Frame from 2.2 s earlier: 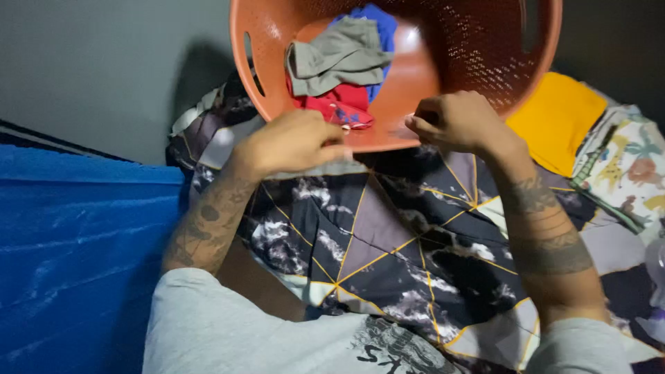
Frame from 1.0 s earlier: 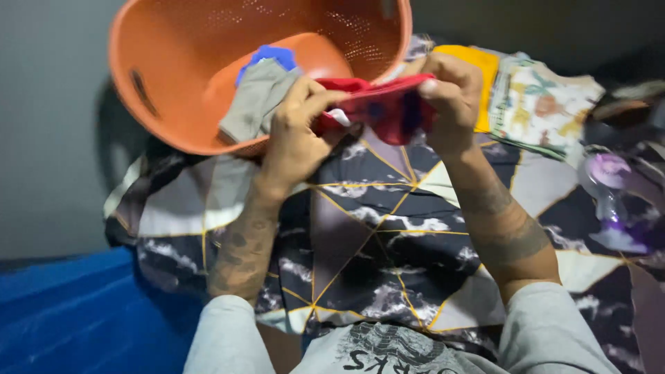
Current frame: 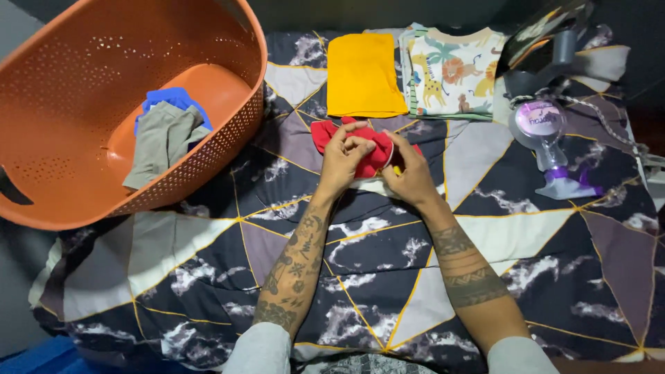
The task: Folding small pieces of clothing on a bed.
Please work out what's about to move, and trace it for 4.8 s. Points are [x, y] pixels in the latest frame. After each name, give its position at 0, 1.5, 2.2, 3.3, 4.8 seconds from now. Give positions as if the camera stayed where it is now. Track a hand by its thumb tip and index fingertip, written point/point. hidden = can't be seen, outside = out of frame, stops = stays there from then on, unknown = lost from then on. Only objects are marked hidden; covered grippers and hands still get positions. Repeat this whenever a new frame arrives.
red Winnie the Pooh shirt: [364, 148] [397, 154] [420, 183] [428, 128] [391, 198]
left hand: [370, 145]/[365, 125] [330, 124]/[330, 114] [283, 129]/[288, 124] [297, 79]/[304, 72] [342, 153]/[346, 139]
right hand: [389, 159]/[389, 134] [447, 140]/[460, 134] [583, 118]/[571, 117] [579, 44]/[572, 44] [465, 126]/[451, 115]

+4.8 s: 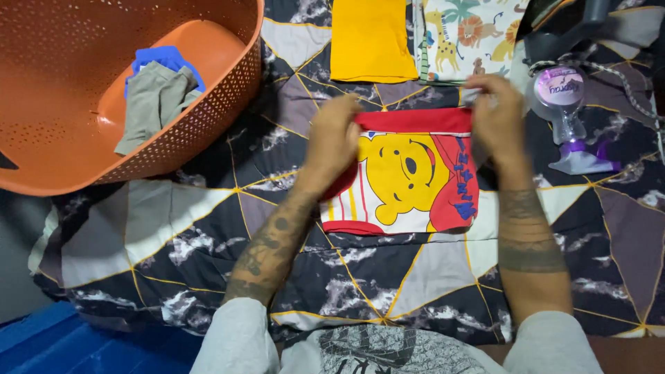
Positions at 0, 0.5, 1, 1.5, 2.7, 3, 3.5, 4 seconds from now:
red Winnie the Pooh shirt: [403, 171] [400, 192] [394, 186] [397, 186] [399, 179] [393, 180] stops
left hand: [352, 124]/[357, 108] [349, 207]/[379, 155] [336, 155]/[337, 136] [322, 153]/[320, 142] [319, 136]/[314, 122] [330, 126]/[324, 103] [387, 169]/[376, 128] [377, 170]/[360, 127]
right hand: [484, 95]/[470, 84] [431, 145]/[443, 116] [413, 144]/[423, 120] [389, 152]/[392, 142] [455, 121]/[475, 101] [439, 124]/[455, 103] [430, 143]/[447, 113] [386, 141]/[392, 114]

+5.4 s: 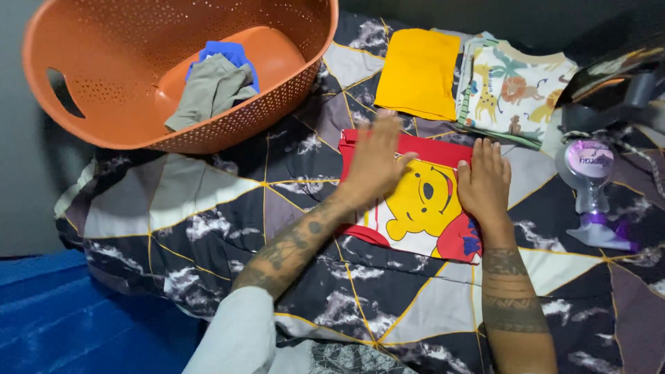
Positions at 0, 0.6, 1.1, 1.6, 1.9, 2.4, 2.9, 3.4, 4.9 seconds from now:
red Winnie the Pooh shirt: [412, 195] [412, 195] [412, 195] [412, 195] [415, 191] [471, 131] [459, 154] [419, 180] [416, 182]
left hand: [414, 156]/[396, 117] [372, 153]/[373, 128] [399, 151]/[398, 127] [385, 164]/[379, 130] [359, 134]/[347, 125] [382, 86]/[376, 71] [372, 89]/[370, 72] [401, 132]/[398, 114] [438, 155]/[447, 125]
right hand: [461, 165]/[480, 140] [478, 165]/[481, 156] [462, 159]/[458, 144] [490, 161]/[505, 141] [481, 157]/[497, 154] [607, 121]/[623, 110] [591, 136]/[595, 135] [485, 144]/[500, 131] [467, 162]/[492, 139]

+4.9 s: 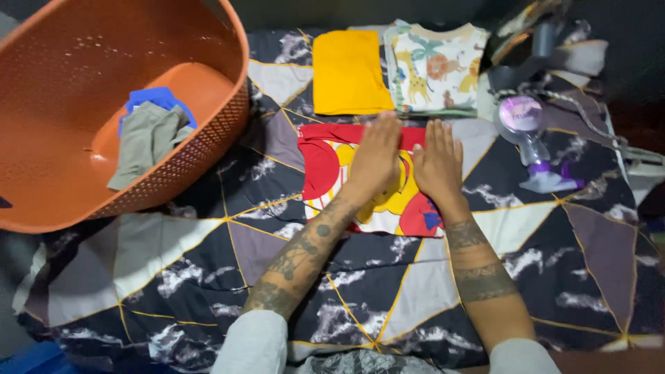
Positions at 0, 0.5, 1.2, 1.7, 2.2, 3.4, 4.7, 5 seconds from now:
left hand: [388, 149]/[389, 119] [340, 152]/[320, 123] [346, 153]/[333, 124] [337, 153]/[333, 127] [343, 153]/[338, 127] stops
right hand: [416, 149]/[433, 122] [417, 149]/[435, 124] [417, 151]/[434, 126] [362, 158]/[369, 130] [396, 149]/[414, 124] [414, 155]/[430, 126] [372, 155]/[380, 128] [410, 152]/[424, 123]

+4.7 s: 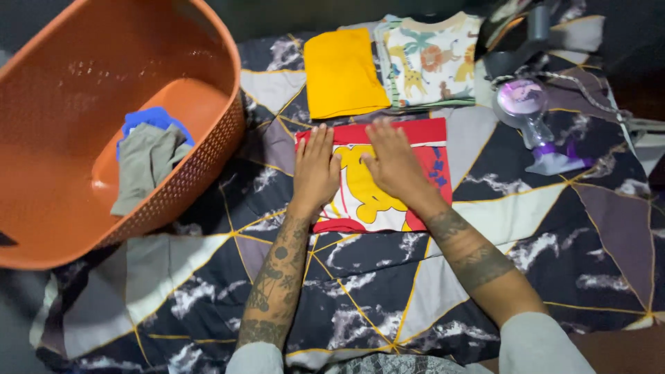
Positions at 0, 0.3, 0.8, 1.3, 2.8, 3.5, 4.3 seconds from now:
left hand: [339, 156]/[331, 129] [338, 156]/[330, 129] [336, 154]/[326, 128] [336, 155]/[328, 128] [387, 151]/[384, 124] [391, 154]/[379, 122] [335, 154]/[324, 129]
right hand: [367, 154]/[373, 126] [405, 148]/[416, 116] [357, 149]/[364, 122] [417, 145]/[425, 117] [411, 140]/[425, 112] [411, 143]/[424, 115] [360, 156]/[363, 129]

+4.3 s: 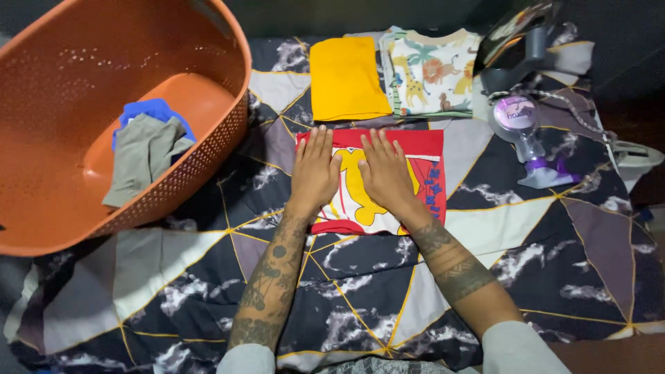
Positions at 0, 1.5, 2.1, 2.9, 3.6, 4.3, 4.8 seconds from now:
left hand: [338, 157]/[328, 131] [337, 157]/[328, 130] [379, 160]/[374, 131] [390, 166]/[387, 139] [385, 156]/[367, 124] [340, 159]/[334, 131] [344, 162]/[342, 142]
right hand: [364, 160]/[367, 134] [365, 156]/[370, 131] [406, 152]/[416, 127] [409, 150]/[416, 127] [408, 150]/[415, 126] [374, 154]/[380, 129] [415, 160]/[427, 131]

